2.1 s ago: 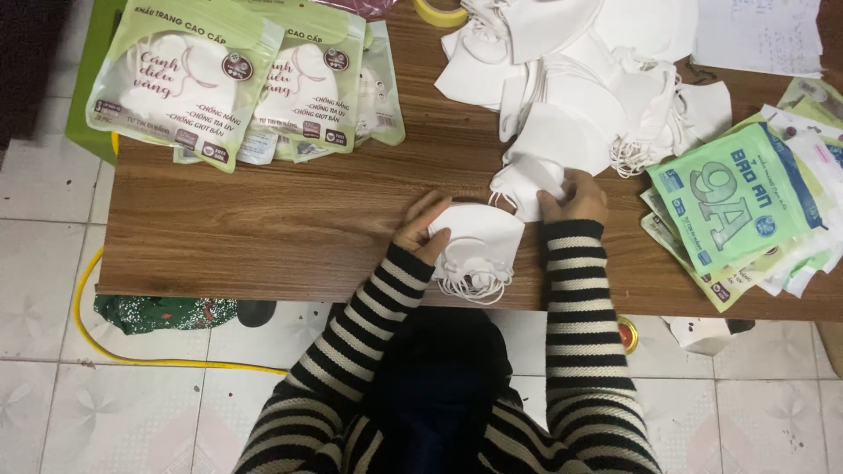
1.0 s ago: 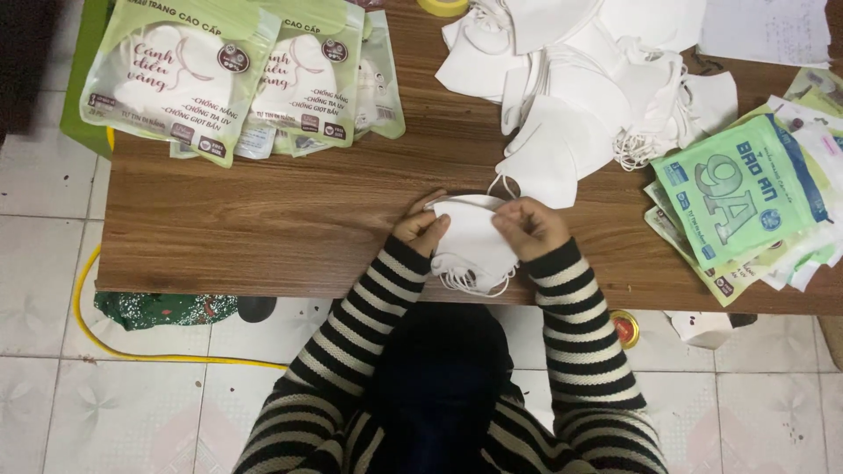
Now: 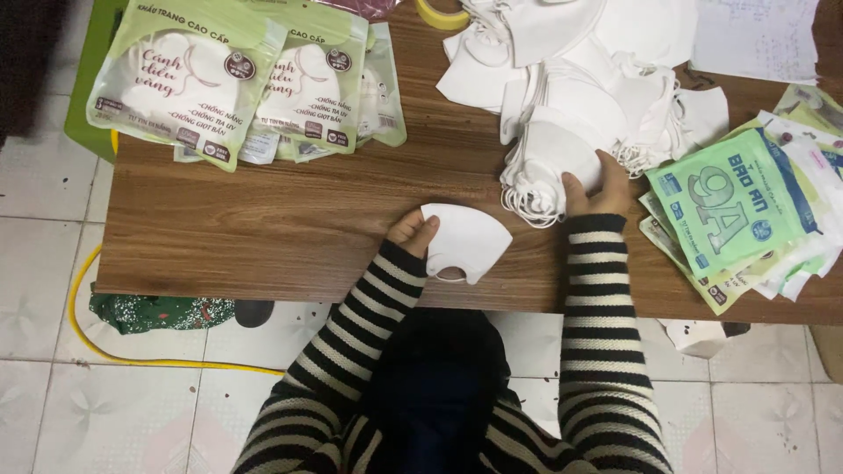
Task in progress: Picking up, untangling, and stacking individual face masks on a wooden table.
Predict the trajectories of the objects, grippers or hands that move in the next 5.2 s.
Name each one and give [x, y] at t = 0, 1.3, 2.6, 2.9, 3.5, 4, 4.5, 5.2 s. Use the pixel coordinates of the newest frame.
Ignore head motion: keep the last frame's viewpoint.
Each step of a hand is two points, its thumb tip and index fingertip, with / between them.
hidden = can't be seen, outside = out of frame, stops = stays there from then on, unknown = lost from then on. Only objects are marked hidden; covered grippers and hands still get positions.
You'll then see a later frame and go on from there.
white face mask: hidden hidden [553, 165] [550, 170] [467, 249] stops
right hand: [566, 174]/[599, 151] [490, 227]/[495, 228] [549, 191]/[593, 157] [565, 181]/[581, 171] [490, 233]/[497, 226] [480, 231]/[484, 226] [540, 189]/[587, 152] [580, 184]/[584, 179]

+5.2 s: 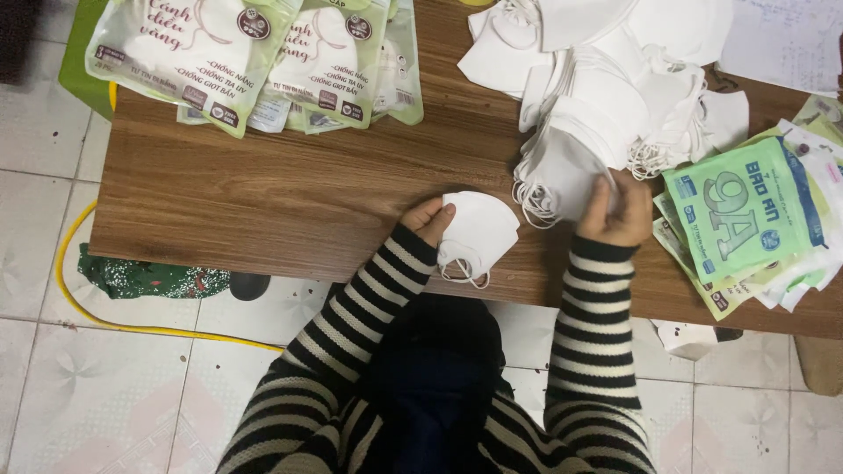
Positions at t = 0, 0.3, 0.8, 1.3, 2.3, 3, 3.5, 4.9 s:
white face mask: [569, 174] [507, 218] [472, 233] [479, 232] hidden hidden hidden hidden
white face mask: hidden hidden hidden [565, 157] [525, 210] [475, 234] [482, 232] hidden
white face mask: hidden hidden hidden hidden hidden hidden [562, 159] [515, 204]
right hand: [599, 178]/[604, 174] [532, 201]/[542, 195] [492, 215]/[496, 210] [558, 183]/[600, 154] [556, 198]/[571, 191] [497, 218]/[505, 210] [575, 171]/[601, 156] [551, 194]/[547, 198]

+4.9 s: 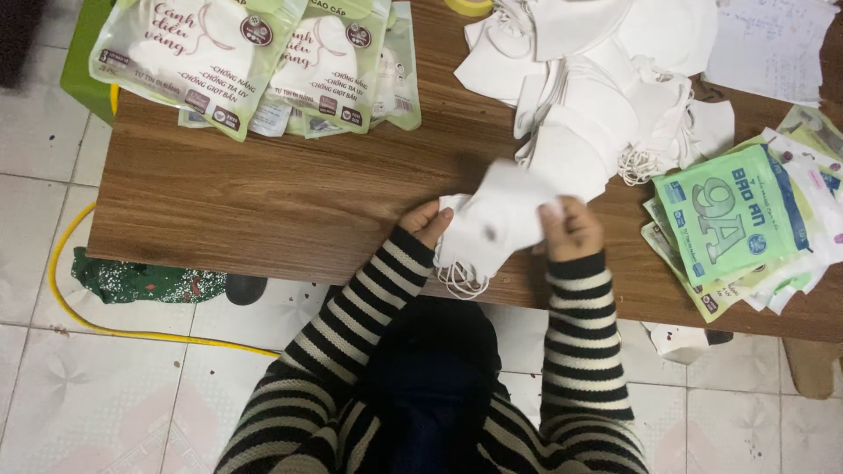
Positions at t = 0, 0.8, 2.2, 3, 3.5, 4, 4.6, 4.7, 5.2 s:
white face mask: [510, 211] [477, 239] hidden hidden hidden hidden hidden hidden hidden
white face mask: hidden [560, 170] [489, 236] [480, 240] [480, 240] hidden hidden hidden hidden
white face mask: hidden hidden hidden [559, 168] [553, 172] [513, 231] [469, 241] [469, 240] [479, 241]
right hand: [544, 202]/[540, 206] [517, 213]/[519, 213] [512, 225]/[516, 219] [552, 186]/[588, 158] [547, 187]/[576, 176] [516, 226]/[527, 225] [464, 239]/[483, 237] [471, 239]/[487, 229] [557, 189]/[590, 163]

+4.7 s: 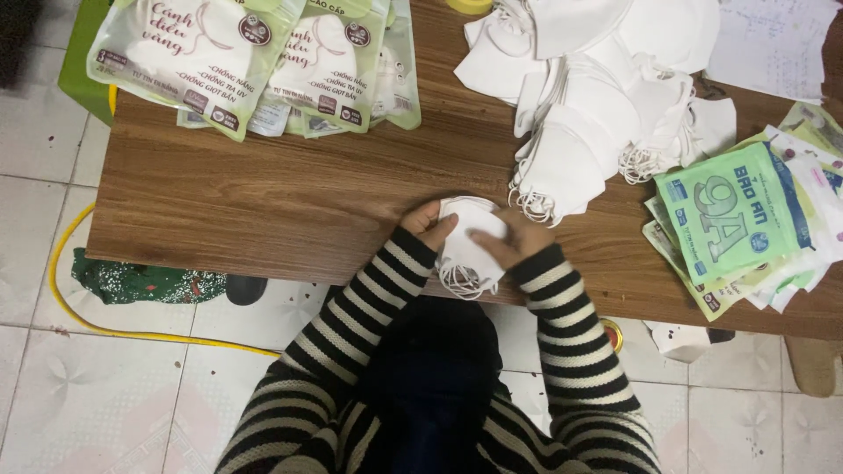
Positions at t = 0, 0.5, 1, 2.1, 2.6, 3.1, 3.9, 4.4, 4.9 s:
stack of white face masks: [470, 242] [479, 244] [477, 242] [473, 241] [478, 243] [476, 243] [471, 244] [457, 251] [453, 244]
white face mask: [560, 171] [556, 169] [542, 181] [474, 240] [479, 239] [479, 240] hidden hidden hidden
white face mask: hidden hidden hidden [549, 173] [551, 174] [549, 172] [476, 243] hidden hidden
left hand: [456, 215]/[461, 205] [456, 216]/[461, 209] [455, 216]/[460, 205] [454, 209]/[459, 201] [458, 211]/[461, 204] [458, 213]/[460, 205] [460, 213]/[458, 202] [440, 217]/[431, 181] [417, 201]/[436, 206]
right hand: [472, 240]/[488, 229] [558, 189]/[592, 162] [572, 180]/[581, 179] [487, 231]/[497, 227] [553, 198]/[596, 170] [564, 193]/[583, 184] [498, 229]/[503, 220] [469, 262]/[486, 224] [459, 257]/[468, 226]

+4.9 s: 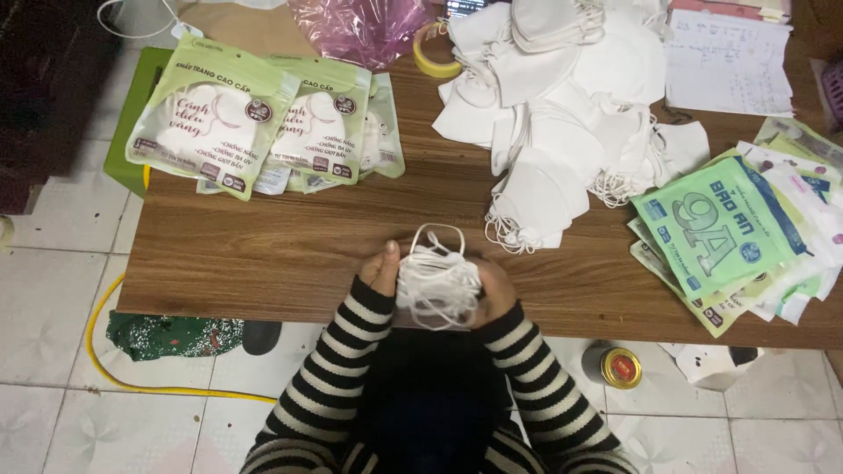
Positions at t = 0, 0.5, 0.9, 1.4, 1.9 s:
stack of white face masks: [437, 283] [443, 271] [449, 267] [446, 273] [445, 279]
left hand: [395, 245]/[416, 250] [394, 259]/[421, 238] [415, 269]/[430, 237] [404, 262]/[423, 250] [394, 246]/[396, 223]
right hand: [448, 297]/[454, 267] [453, 280]/[451, 263] [438, 283]/[446, 254] [439, 289]/[449, 265] [471, 263]/[457, 263]

